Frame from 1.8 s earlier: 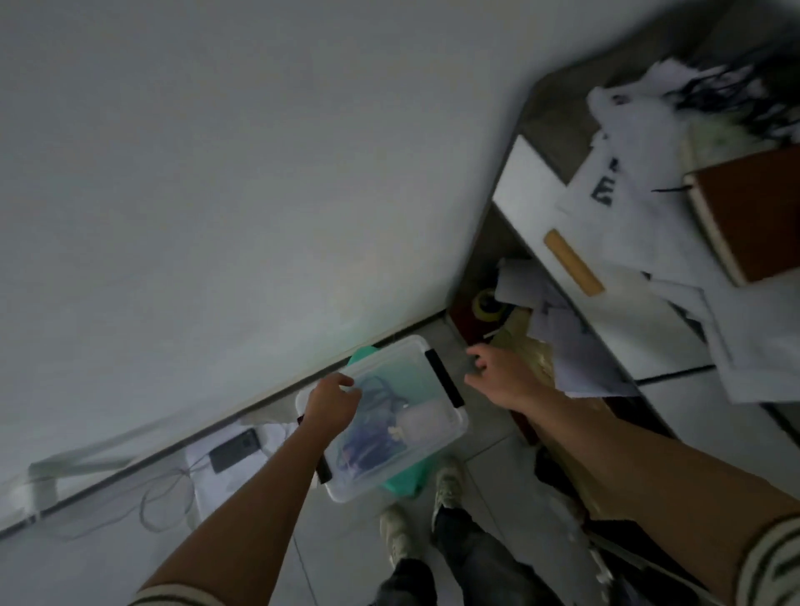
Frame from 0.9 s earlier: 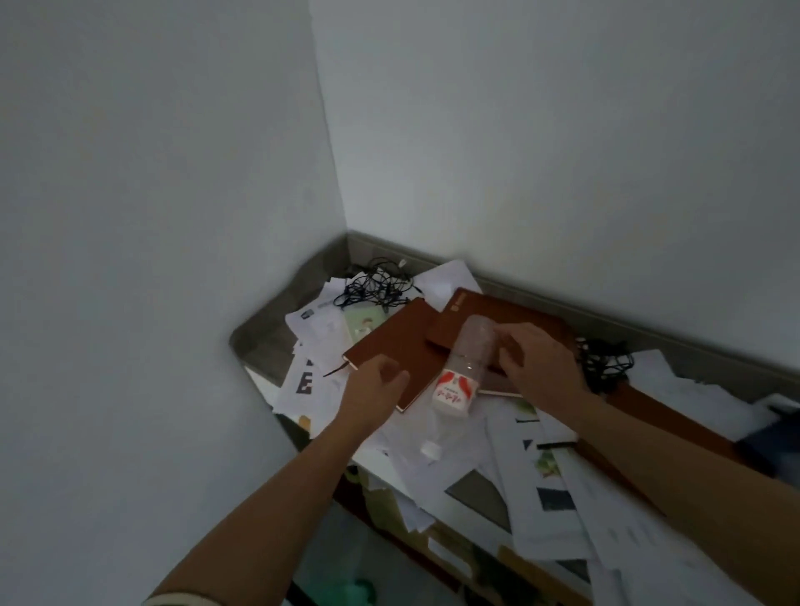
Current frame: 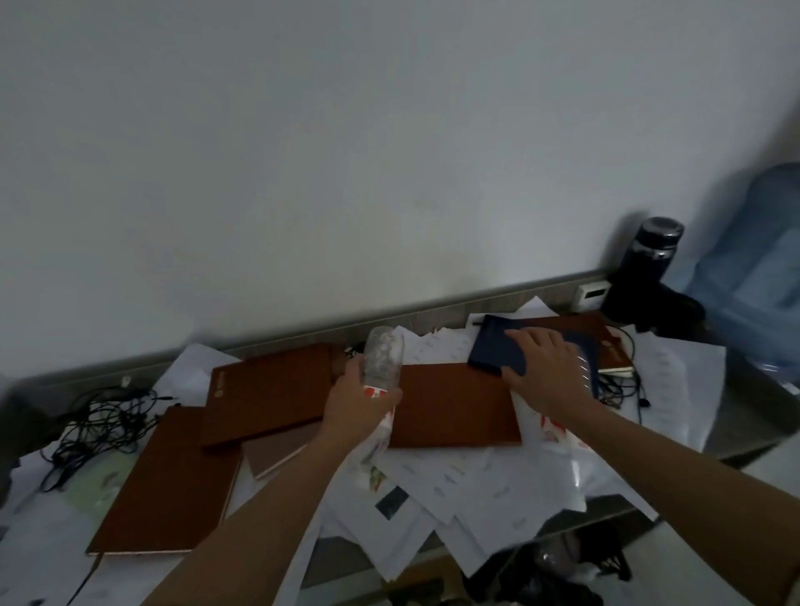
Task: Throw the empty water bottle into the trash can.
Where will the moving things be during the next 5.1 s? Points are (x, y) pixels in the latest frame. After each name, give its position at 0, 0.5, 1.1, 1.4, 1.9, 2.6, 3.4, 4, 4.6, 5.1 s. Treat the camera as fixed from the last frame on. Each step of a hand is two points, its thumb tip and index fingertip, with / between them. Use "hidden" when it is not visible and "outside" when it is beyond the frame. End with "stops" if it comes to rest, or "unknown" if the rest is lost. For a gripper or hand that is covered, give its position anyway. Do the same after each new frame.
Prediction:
clear plastic bottle with red label: (378, 394) (423, 418) (441, 514) outside hidden hidden hidden hidden hidden hidden
clear plastic bottle with red label: (565, 415) (565, 430) (602, 441) outside hidden hidden hidden hidden hidden hidden
left hand: (401, 389)/(365, 354) (448, 415)/(397, 387) (466, 488)/(397, 464) outside unknown
right hand: (503, 367)/(511, 332) (540, 397)/(559, 345) (556, 402)/(577, 326) (480, 590)/(458, 454) unknown

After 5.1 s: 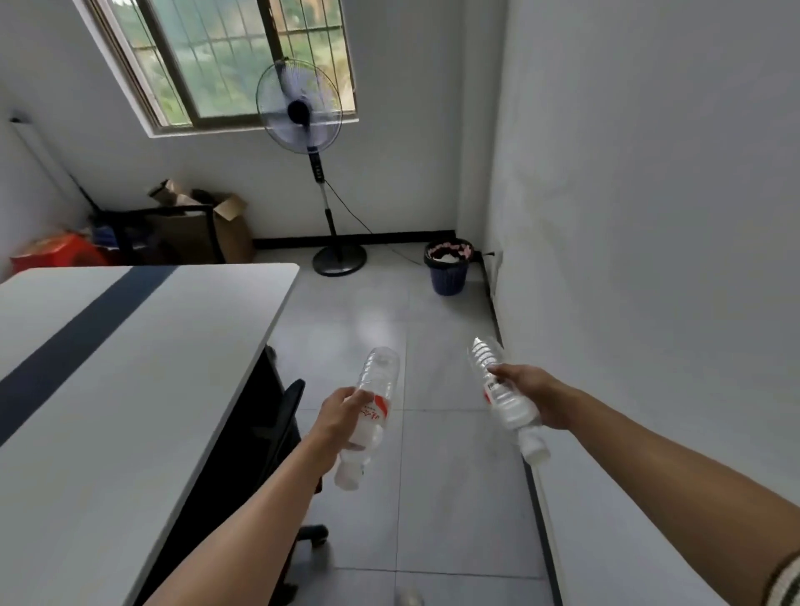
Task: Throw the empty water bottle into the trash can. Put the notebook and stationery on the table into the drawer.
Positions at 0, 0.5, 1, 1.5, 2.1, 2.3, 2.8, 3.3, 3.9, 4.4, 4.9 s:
clear plastic bottle with red label: (369, 415) (376, 252) (403, 197) (404, 177) (425, 192) (429, 210) (435, 251) (438, 251) (438, 251) hidden hidden
clear plastic bottle with red label: (508, 399) (467, 258) (465, 202) (456, 188) (458, 199) (456, 218) (453, 259) (450, 259) (450, 259) hidden hidden
left hand: (369, 395)/(369, 396) (380, 240)/(379, 242) (404, 188)/(403, 193) (403, 173)/(404, 174) (427, 184)/(422, 191) (431, 205)/(425, 211) (438, 245)/(432, 250) (433, 230)/(432, 235) (431, 184)/(432, 188) (460, 171)/(465, 176) (453, 211)/(459, 219)
right hand: (486, 373)/(489, 390) (452, 251)/(459, 253) (456, 191)/(460, 198) (451, 182)/(454, 188) (455, 191)/(458, 198) (452, 211)/(459, 217) (448, 253)/(459, 258) (451, 238)/(455, 243) (449, 188)/(452, 192) (463, 186)/(471, 191) (419, 240)/(425, 252)

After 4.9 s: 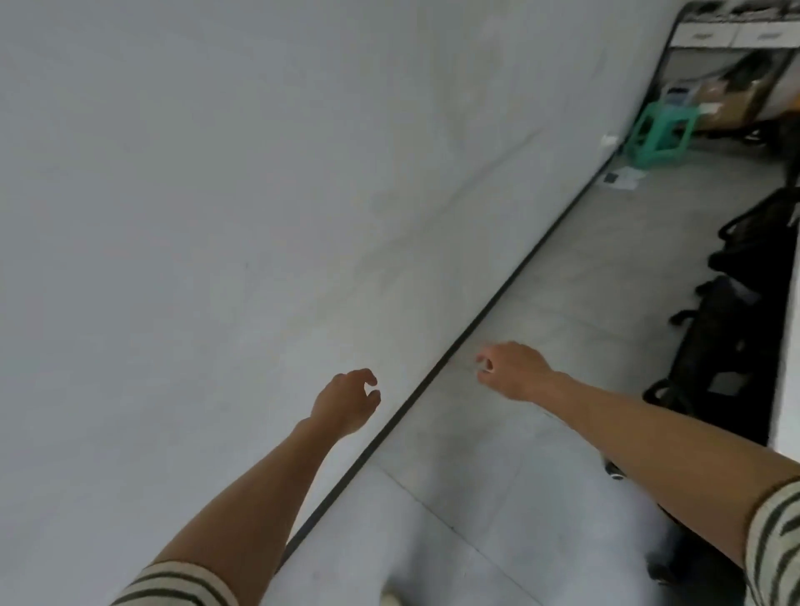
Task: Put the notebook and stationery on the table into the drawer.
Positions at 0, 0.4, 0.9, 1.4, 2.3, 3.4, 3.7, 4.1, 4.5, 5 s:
left hand: (374, 391)/(374, 384) (506, 277)/(504, 277) (593, 187)/(592, 189) (622, 125)/(619, 128) (688, 69)/(685, 73) (742, 40)/(739, 44) (752, 30)/(749, 33) (756, 23)/(753, 25) (773, 16)/(770, 19) (776, 15)/(774, 16)
right hand: (476, 372)/(476, 360) (596, 290)/(597, 284) (665, 212)/(668, 212) (676, 135)/(677, 136) (735, 80)/(738, 81) (782, 45)/(784, 46) (795, 30)/(796, 32) (790, 28)/(790, 30) outside outside

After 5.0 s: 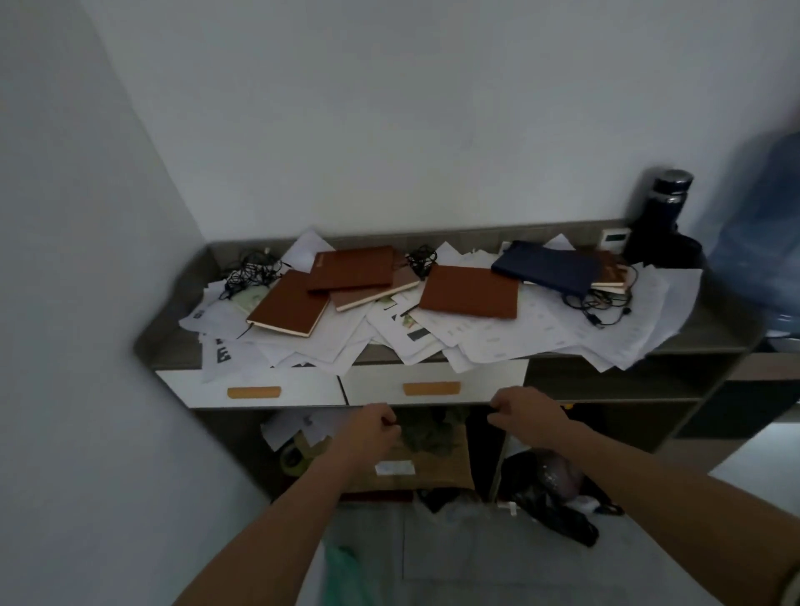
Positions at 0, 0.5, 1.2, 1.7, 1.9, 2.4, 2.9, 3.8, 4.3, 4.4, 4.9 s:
white drawer with wooden handle: (432, 385) (432, 385) (439, 399) (433, 423) (432, 423) (430, 429) (437, 450) stops
reddish-brown notebook with ribbon: (290, 304) (290, 304) (290, 304) (290, 304) (290, 304) (290, 304) (290, 304) (300, 309) (305, 320) stops
reddish-brown notebook with gold logo: (352, 269) (352, 269) (352, 269) (352, 269) (352, 269) (352, 269) (352, 269) (342, 273) (331, 289) (326, 297) (313, 316)
left hand: (397, 425)/(395, 423) (392, 356)/(382, 350) (394, 364)/(384, 350) (383, 426)/(381, 426) (379, 435)/(378, 436) (378, 459)/(384, 450) (338, 350)/(337, 348) (293, 300)/(275, 304) (283, 315)/(289, 318) (281, 318)/(288, 321) (290, 302)/(287, 312)
right hand: (487, 415)/(492, 408) (451, 379)/(458, 390) (445, 391)/(446, 402) (455, 445)/(454, 461) (453, 451)/(452, 467) (475, 456)/(481, 468) (428, 329)/(431, 335) (367, 260)/(376, 268) (358, 277)/(360, 282) (354, 283)/(357, 289) (358, 282)/(362, 289)

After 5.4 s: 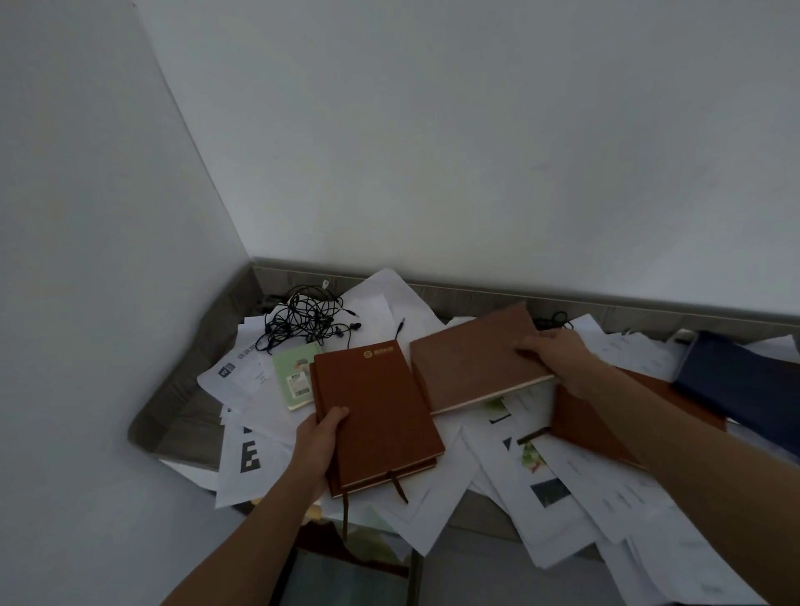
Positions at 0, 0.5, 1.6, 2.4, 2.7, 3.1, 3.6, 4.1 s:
reddish-brown notebook with ribbon: (372, 427) (372, 427) (375, 430) (417, 486) outside outside outside outside
reddish-brown notebook with gold logo: (378, 414) (375, 416) (382, 417) (422, 484) outside outside outside outside
pinkish-brown notebook: (481, 359) (461, 323) (396, 402) (422, 464) (520, 581) outside outside (472, 592)
left hand: (347, 406)/(348, 409) (348, 403)/(343, 407) (321, 393)/(347, 404) (387, 451)/(385, 451) (480, 579)/(481, 576) outside outside outside
right hand: (511, 341)/(517, 346) (486, 303)/(481, 305) (410, 342)/(405, 360) (450, 410)/(454, 407) (549, 532)/(535, 524) outside (584, 585)/(583, 587) (491, 558)/(501, 533)

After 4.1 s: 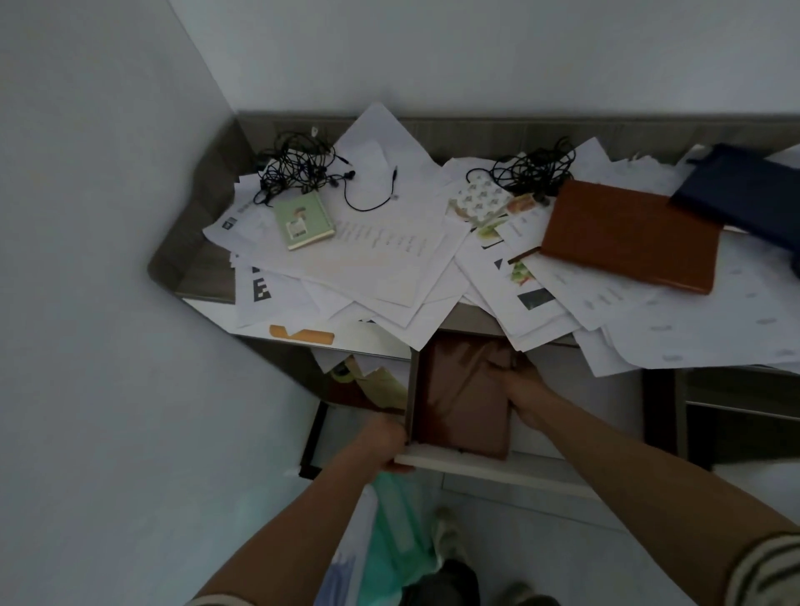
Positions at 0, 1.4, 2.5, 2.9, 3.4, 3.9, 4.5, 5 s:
pinkish-brown notebook: (465, 394) (482, 397) stops
plain orange-brown notebook: (631, 235) (622, 239) (574, 178) (580, 269) (569, 279) (551, 265) (550, 275) (551, 272)
navy blue notebook: (748, 196) (748, 196) (748, 196) (748, 196) (723, 228) (677, 220) (616, 210) (561, 259)
left hand: (404, 437)/(411, 438) (548, 289)/(529, 283) (515, 203)/(532, 215) (572, 255)/(569, 255) (553, 267)/(552, 266) (544, 265)/(541, 262) (524, 243)/(544, 250) (544, 245)/(546, 258)
right hand: (481, 364)/(493, 350) (637, 238)/(652, 204) (649, 107)/(631, 116) (736, 199)/(745, 192) (779, 221)/outside (772, 214)/(780, 215) (697, 234)/(675, 220) (712, 234)/(729, 186)

